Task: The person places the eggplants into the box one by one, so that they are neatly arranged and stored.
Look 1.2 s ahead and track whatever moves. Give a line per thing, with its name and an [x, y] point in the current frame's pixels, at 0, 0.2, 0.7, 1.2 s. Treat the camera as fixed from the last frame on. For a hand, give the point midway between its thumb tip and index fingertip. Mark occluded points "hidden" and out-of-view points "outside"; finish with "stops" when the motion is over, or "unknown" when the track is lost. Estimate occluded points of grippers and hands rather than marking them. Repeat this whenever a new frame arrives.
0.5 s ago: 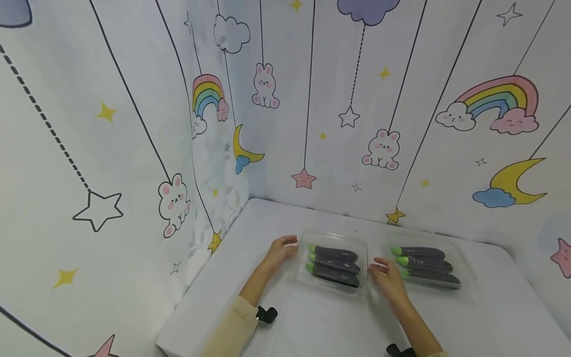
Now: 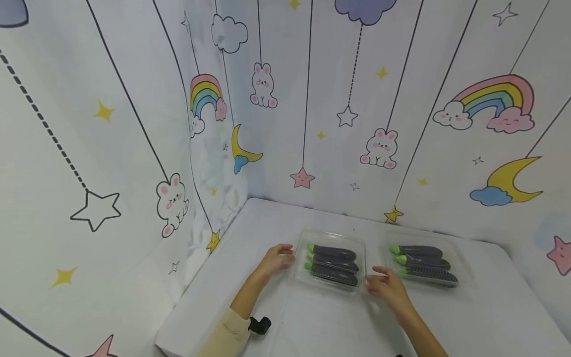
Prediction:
left hand: [295, 253] [295, 258] [295, 268] [296, 270]
right hand: [374, 275] [372, 278] [366, 289] [366, 292]

